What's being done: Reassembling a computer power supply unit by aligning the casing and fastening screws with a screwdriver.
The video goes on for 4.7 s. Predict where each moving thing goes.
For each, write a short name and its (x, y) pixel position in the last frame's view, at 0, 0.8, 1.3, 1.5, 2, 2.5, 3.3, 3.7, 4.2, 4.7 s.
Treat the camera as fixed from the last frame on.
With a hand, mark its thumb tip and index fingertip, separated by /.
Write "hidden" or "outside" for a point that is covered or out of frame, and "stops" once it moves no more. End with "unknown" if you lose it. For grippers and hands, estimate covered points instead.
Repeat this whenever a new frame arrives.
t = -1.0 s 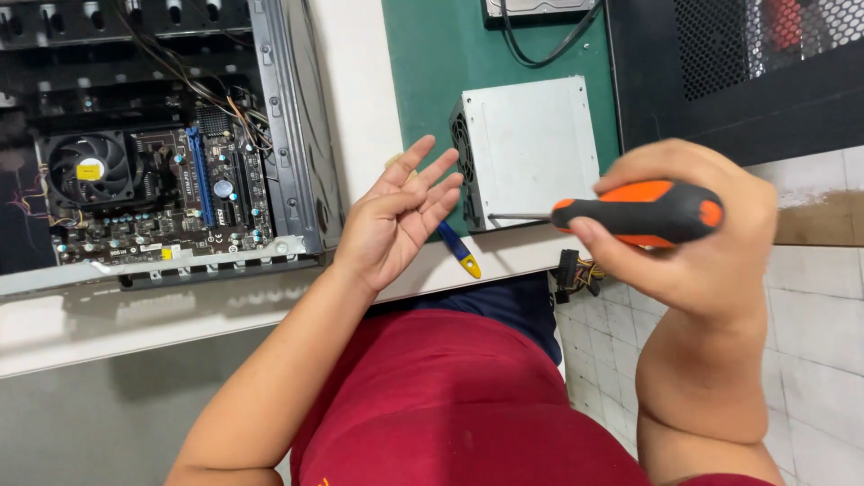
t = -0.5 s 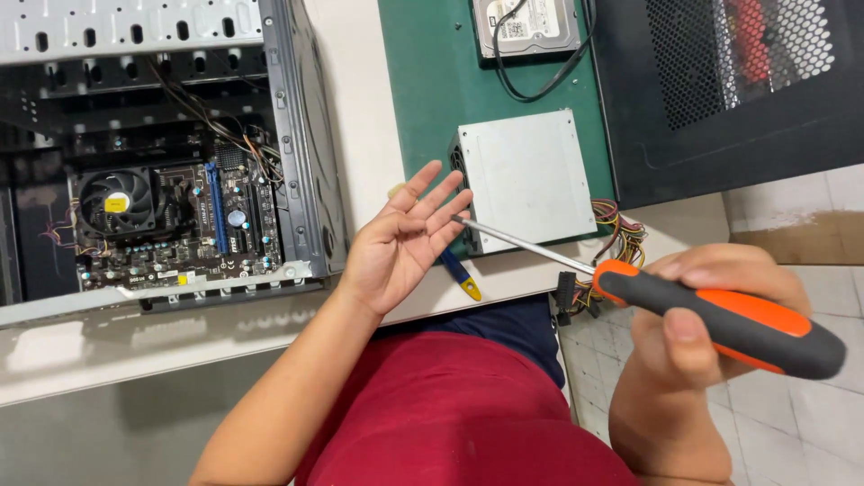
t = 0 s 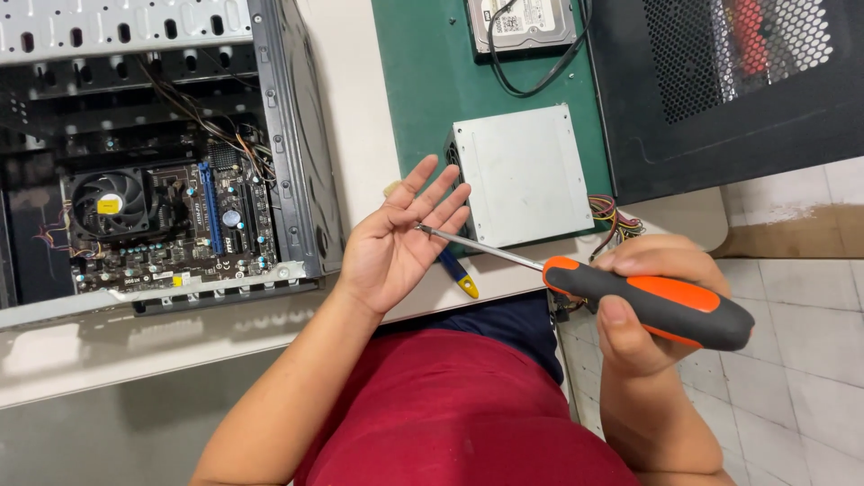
orange and black screwdriver: (614, 290) (631, 281) (647, 271) (648, 272) (660, 274) (657, 279) (652, 342) (739, 313) (807, 138) outside
small screw: (419, 227) (435, 213) (442, 203) (444, 206) (450, 211) (449, 221) (447, 230) (524, 180) (651, 115) outside
left hand: (416, 215)/(432, 163) (412, 196)/(441, 180) (424, 200)/(451, 199) (432, 204)/(448, 206) (435, 213)/(447, 209) (438, 219)/(451, 216) (437, 217)/(463, 219) (451, 225)/(475, 224) (489, 236)/(489, 229) (574, 237)/(590, 197)
right hand: (610, 299)/(626, 270) (639, 293)/(657, 264) (670, 282)/(683, 253) (667, 284)/(681, 256) (682, 281)/(692, 255) (675, 291)/(692, 265) (666, 361)/(695, 329) (758, 334)/(801, 307) (788, 115)/outside outside

